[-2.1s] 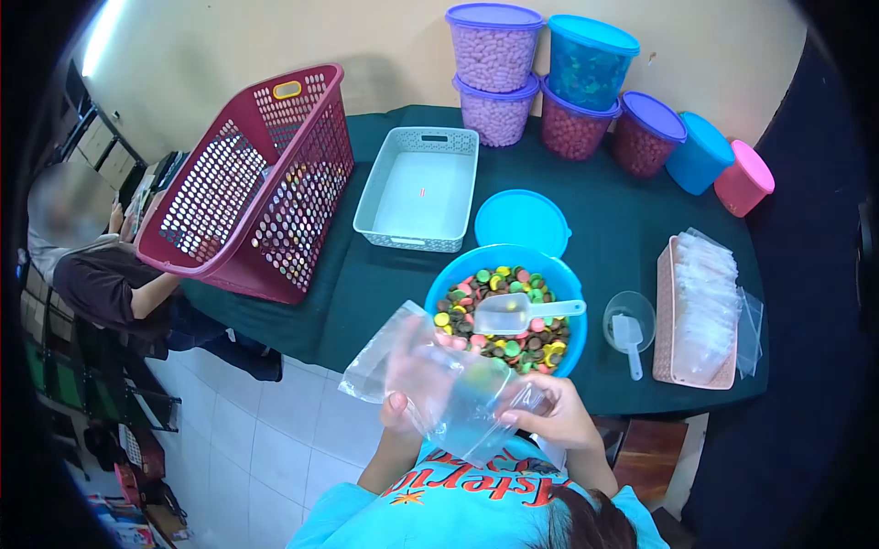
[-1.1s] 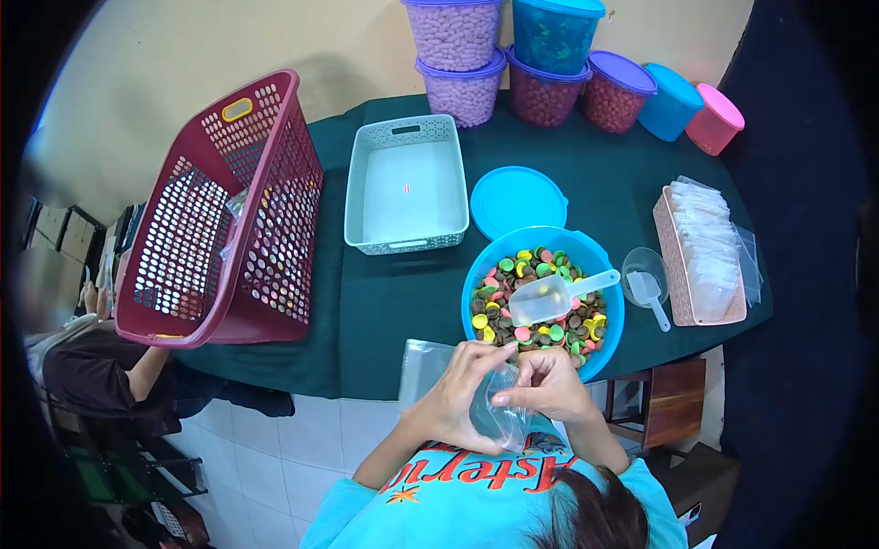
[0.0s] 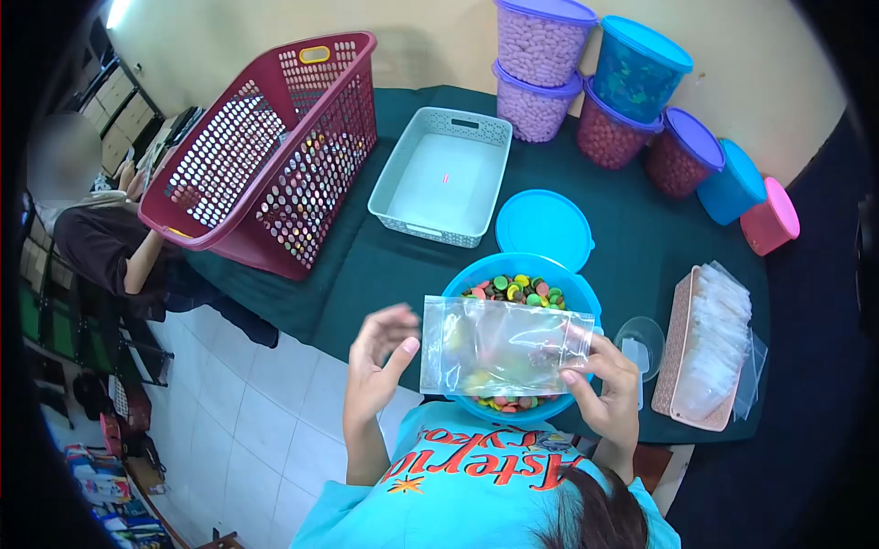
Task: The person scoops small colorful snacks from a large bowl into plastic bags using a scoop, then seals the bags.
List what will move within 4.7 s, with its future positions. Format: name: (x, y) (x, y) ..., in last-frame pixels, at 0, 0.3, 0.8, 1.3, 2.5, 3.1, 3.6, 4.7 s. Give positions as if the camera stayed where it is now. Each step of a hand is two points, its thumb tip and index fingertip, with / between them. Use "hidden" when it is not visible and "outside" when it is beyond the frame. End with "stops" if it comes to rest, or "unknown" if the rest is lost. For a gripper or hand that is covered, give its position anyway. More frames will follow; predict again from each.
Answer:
clear plastic zip bag: (505, 346) (505, 346) (468, 361) (446, 353) (424, 374) (424, 372) (420, 354) (437, 353)
large translucent plastic scoop: (533, 330) (533, 330) (533, 330) (524, 332) (480, 307) (488, 336) (502, 340) (562, 292)
left hand: (417, 343)/(407, 311) (417, 336)/(421, 342) (505, 416)/(527, 331) (455, 390)/(457, 307) (421, 417)/(431, 324) (428, 412)/(432, 325) (440, 393)/(417, 309) (456, 394)/(435, 305)
right hand: (563, 379)/(563, 367) (572, 369)/(571, 363) (512, 409)/(514, 396) (545, 340)/(558, 321) (505, 298)/(503, 295) (515, 325)/(510, 318) (523, 334)/(522, 327) (592, 287)/(596, 277)

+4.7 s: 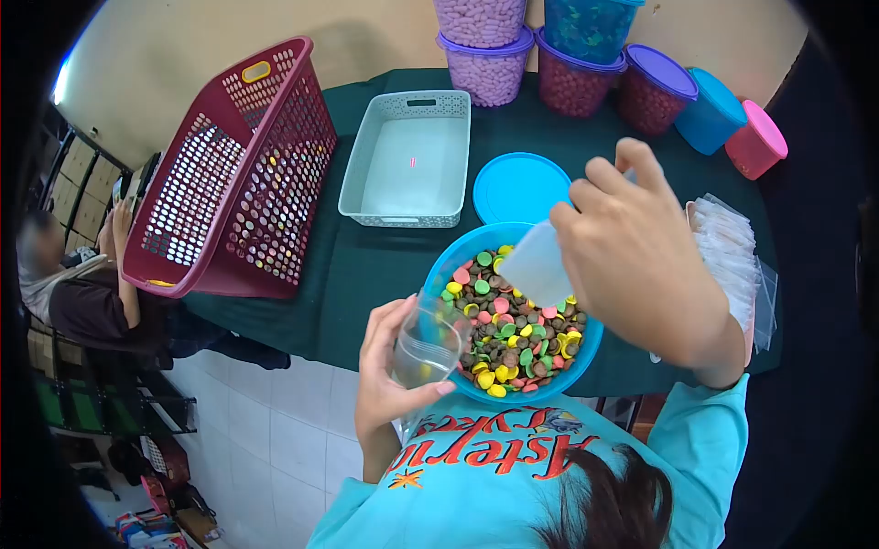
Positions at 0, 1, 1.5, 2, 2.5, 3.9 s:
large translucent plastic scoop: (544, 261) (532, 322) (496, 323) (490, 327) (492, 327) (525, 360)
left hand: (455, 389)/(414, 300) (450, 385)/(417, 299) (451, 387)/(420, 299) (448, 388)/(417, 300) (444, 385)/(411, 300) (434, 372)/(381, 293)
right hand: (576, 250)/(578, 237) (555, 307)/(558, 302) (524, 318)/(526, 313) (502, 317)/(510, 310) (507, 311)/(519, 316) (542, 349)/(555, 346)

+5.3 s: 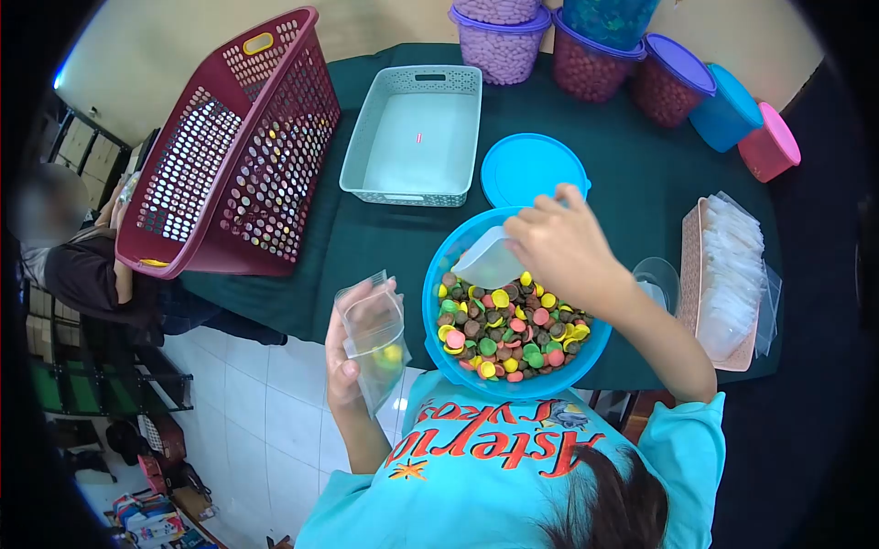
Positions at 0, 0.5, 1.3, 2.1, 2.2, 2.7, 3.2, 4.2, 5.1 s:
clear plastic zip bag: (375, 340) (378, 341) (462, 346) (467, 349) (461, 353) (363, 380) (382, 347) (404, 342) (437, 357)
large translucent plastic scoop: (494, 257) (499, 323) (496, 290) (495, 321) (501, 299) (553, 269) (541, 251) (537, 307) (633, 261)
left hand: (361, 367)/(364, 280) (349, 366)/(377, 283) (497, 377)/(454, 284) (509, 375)/(473, 290) (502, 381)/(458, 292) (281, 414)/(333, 294) (284, 331)/(361, 263) (312, 304)/(398, 260) (350, 308)/(445, 279)
right hand: (517, 240)/(521, 235) (505, 306)/(505, 298) (516, 260)/(538, 253) (521, 292)/(530, 289) (540, 272)/(551, 268) (573, 255)/(583, 245) (562, 244)/(573, 238) (551, 276)/(558, 276) (666, 235)/(679, 240)

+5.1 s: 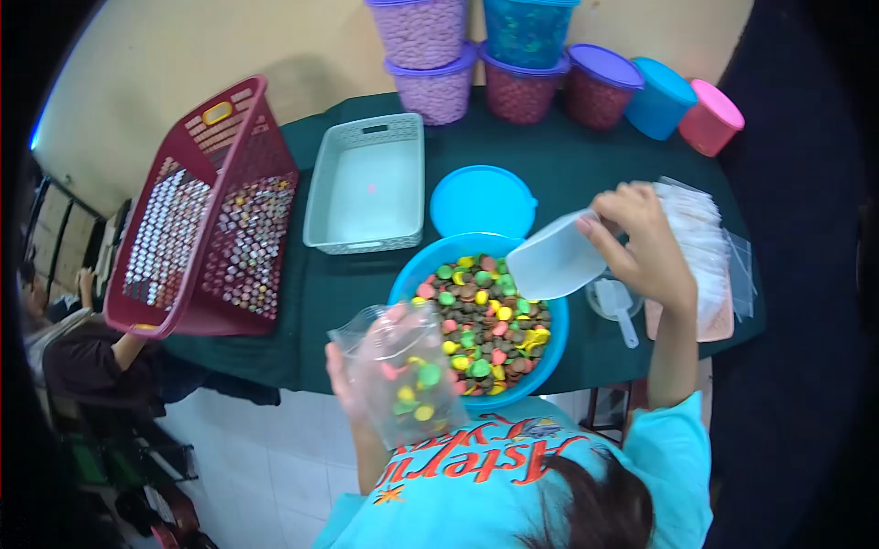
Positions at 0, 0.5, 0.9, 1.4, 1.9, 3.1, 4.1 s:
clear plastic zip bag: (404, 375) (437, 391) (489, 407) (539, 396) (515, 395) (362, 392) (333, 448)
large translucent plastic scoop: (560, 257) (654, 329) (628, 290) (617, 290) stops
left hand: (323, 341)/(400, 306) (349, 358)/(427, 327) (395, 388)/(454, 346) (478, 377)/(504, 342) (479, 374)/(493, 362) (354, 380)/(362, 368) (324, 462)/(320, 458)
right hand: (582, 226)/(598, 228) (660, 351)/(658, 344) (635, 310)/(641, 306) (610, 338)/(599, 322) (538, 346)/(527, 348) (368, 376)/(369, 360) (369, 446)/(367, 441)

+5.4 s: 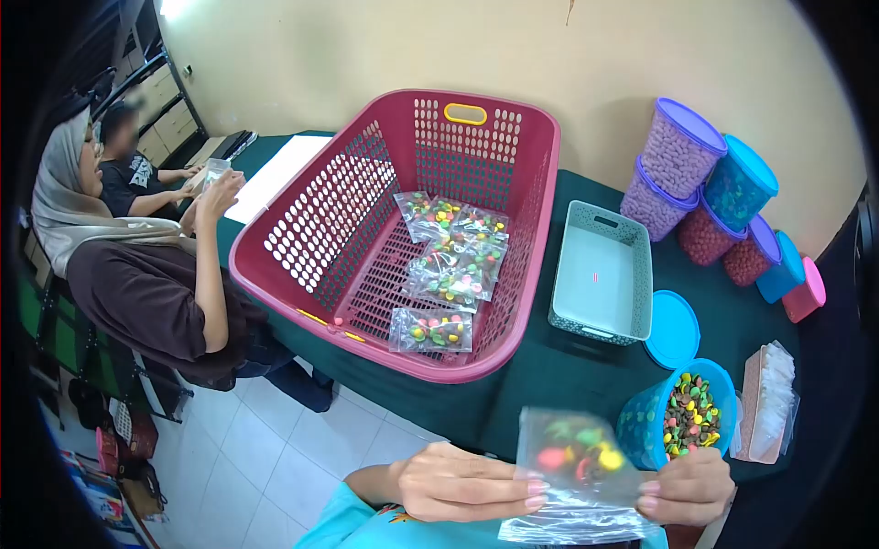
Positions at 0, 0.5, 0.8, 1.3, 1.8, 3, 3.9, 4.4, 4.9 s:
clear plastic zip bag: (577, 474) (484, 339) (462, 341) (475, 358) hidden hidden hidden hidden hidden
clear plastic zip bag: hidden hidden hidden hidden hidden hidden (769, 432) (796, 406) (722, 517)
left hand: (503, 502)/(526, 499) (424, 411)/(432, 410) (419, 388)/(416, 373) (464, 451)/(446, 422) (663, 536)/(668, 532) (765, 483)/(763, 479) (773, 449)/(768, 441) (773, 456)/(770, 439) (727, 534)/(725, 492)
right hand: (630, 507)/(641, 504) (548, 404)/(553, 395) (517, 381)/(517, 364) (528, 456)/(535, 427) outside/(632, 537) (751, 482)/(741, 474) (770, 443)/(776, 430) (805, 410)/(803, 408) (739, 498)/(731, 497)

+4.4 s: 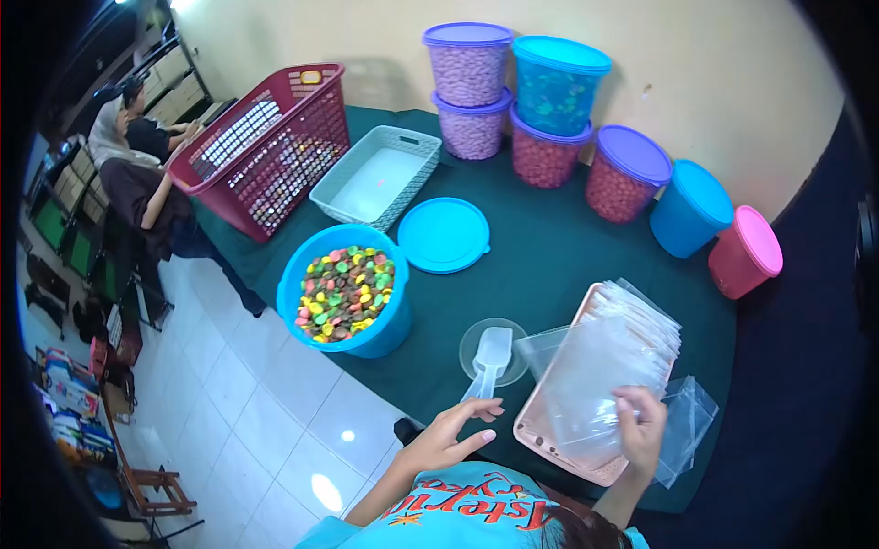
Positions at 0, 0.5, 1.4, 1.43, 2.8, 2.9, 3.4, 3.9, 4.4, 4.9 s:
clear plastic zip bag: (588, 377) (283, 401) (253, 341) (252, 342) (279, 255) (289, 260) (308, 260) (313, 260) (316, 268) (313, 251)
left hand: (492, 437)/(500, 405) (259, 416)/(291, 363) (240, 382)/(212, 322) (247, 387)/(220, 320) (276, 305)/(302, 241) (266, 283)/(282, 205) (283, 240)/(289, 248) (283, 246)/(282, 256) (276, 257)/(275, 269) (265, 285)/(257, 209)
right hand: (618, 399)/(613, 391) (331, 413)/(329, 404) (262, 352)/(268, 353) (260, 354)/(266, 354) (266, 278)/(273, 272) (286, 283)/(291, 276) (323, 289)/(328, 294) (327, 290)/(333, 293) (350, 290)/(353, 295) (329, 278)/(331, 270)

